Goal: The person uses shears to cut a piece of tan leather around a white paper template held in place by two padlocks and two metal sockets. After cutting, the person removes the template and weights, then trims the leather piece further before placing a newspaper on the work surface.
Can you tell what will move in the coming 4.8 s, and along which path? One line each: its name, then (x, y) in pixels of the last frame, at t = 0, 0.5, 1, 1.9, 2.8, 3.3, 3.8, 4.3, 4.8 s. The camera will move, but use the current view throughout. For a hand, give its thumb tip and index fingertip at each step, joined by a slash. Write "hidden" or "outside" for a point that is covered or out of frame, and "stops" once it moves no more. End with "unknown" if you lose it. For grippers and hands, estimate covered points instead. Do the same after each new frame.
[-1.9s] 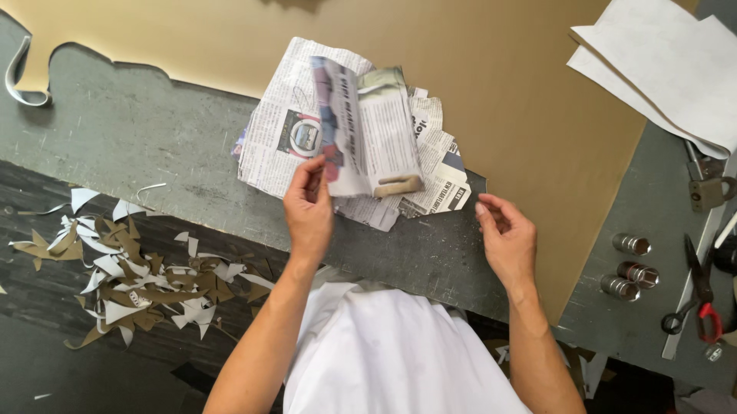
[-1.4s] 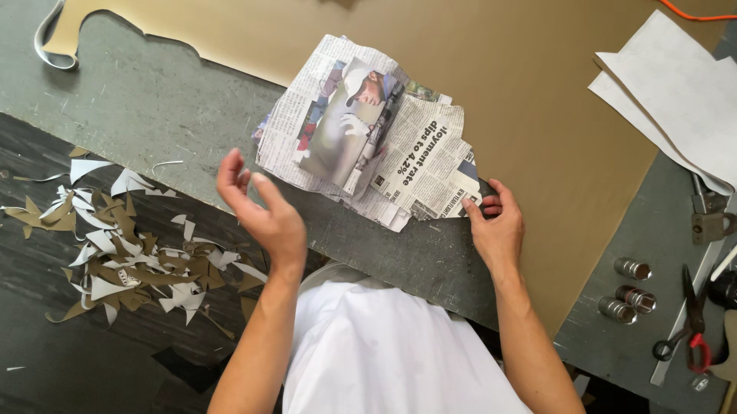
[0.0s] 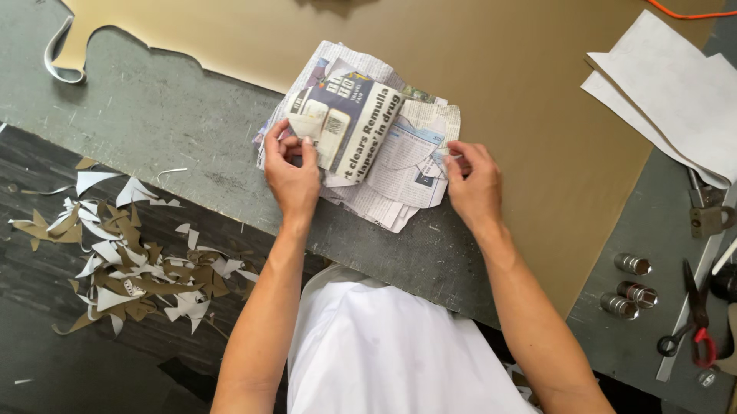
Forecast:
folded newspaper booklet: (359, 138) (373, 145) (384, 146) stops
long curved white newsprint template: hidden hidden (430, 162) (426, 171) (591, 242) (569, 271) (559, 260) stops
dark blue newsprint template: hidden (414, 151) (538, 174) (467, 227) (441, 206) stops
left hand: (308, 141)/(286, 120) (310, 148)/(259, 127) (305, 137)/(282, 124) (400, 149)/(424, 134) (577, 247)/(560, 221) (557, 260)/(552, 252) (545, 240)/(543, 222) (553, 251)/(548, 232) (552, 263)/(541, 231)
right hand: (444, 159)/(447, 144) (408, 174)/(410, 155) (571, 180)/(571, 172) (490, 215)/(487, 201) (601, 233)/(607, 228) (594, 279)/(618, 266) (571, 283)/(592, 273) (593, 277)/(605, 267) (581, 290)/(595, 268)

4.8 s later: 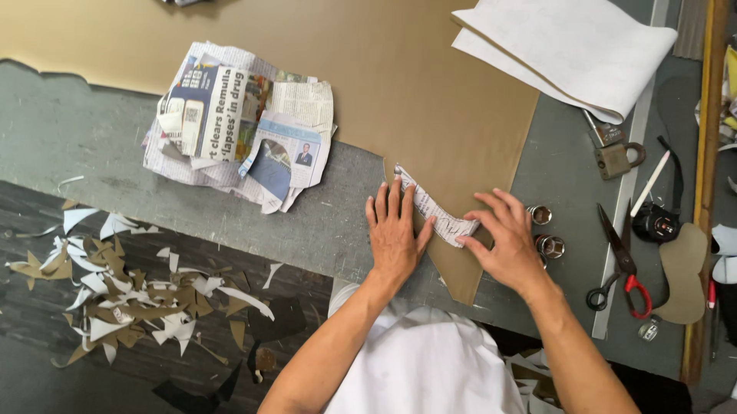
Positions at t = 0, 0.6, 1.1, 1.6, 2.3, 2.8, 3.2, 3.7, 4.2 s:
left hand: (432, 219)/(409, 187) (437, 227)/(403, 182) (437, 229)/(402, 183) (437, 229)/(402, 179) (437, 232)/(400, 182) (434, 231)/(398, 181) (434, 229)/(399, 179) stops
right hand: (461, 241)/(469, 215) (473, 221)/(484, 192) (445, 267)/(464, 233) (443, 273)/(456, 238) (441, 275)/(457, 238) (442, 273)/(456, 238) stops

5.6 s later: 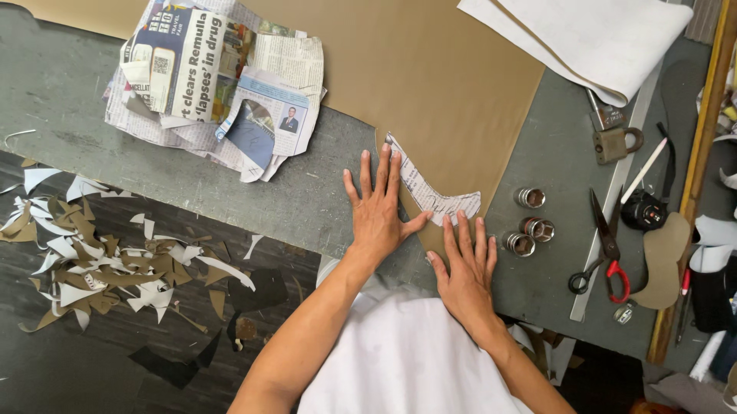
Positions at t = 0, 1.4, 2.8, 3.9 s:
long curved white newsprint template: (425, 194) (415, 198) (182, 95) (242, 88)
dark blue newsprint template: (250, 137) (250, 137) (180, 155) (416, 189)
left hand: (431, 216)/(393, 155) (311, 156)/(287, 123) (122, 149)/(125, 138) (402, 178)/(412, 142)

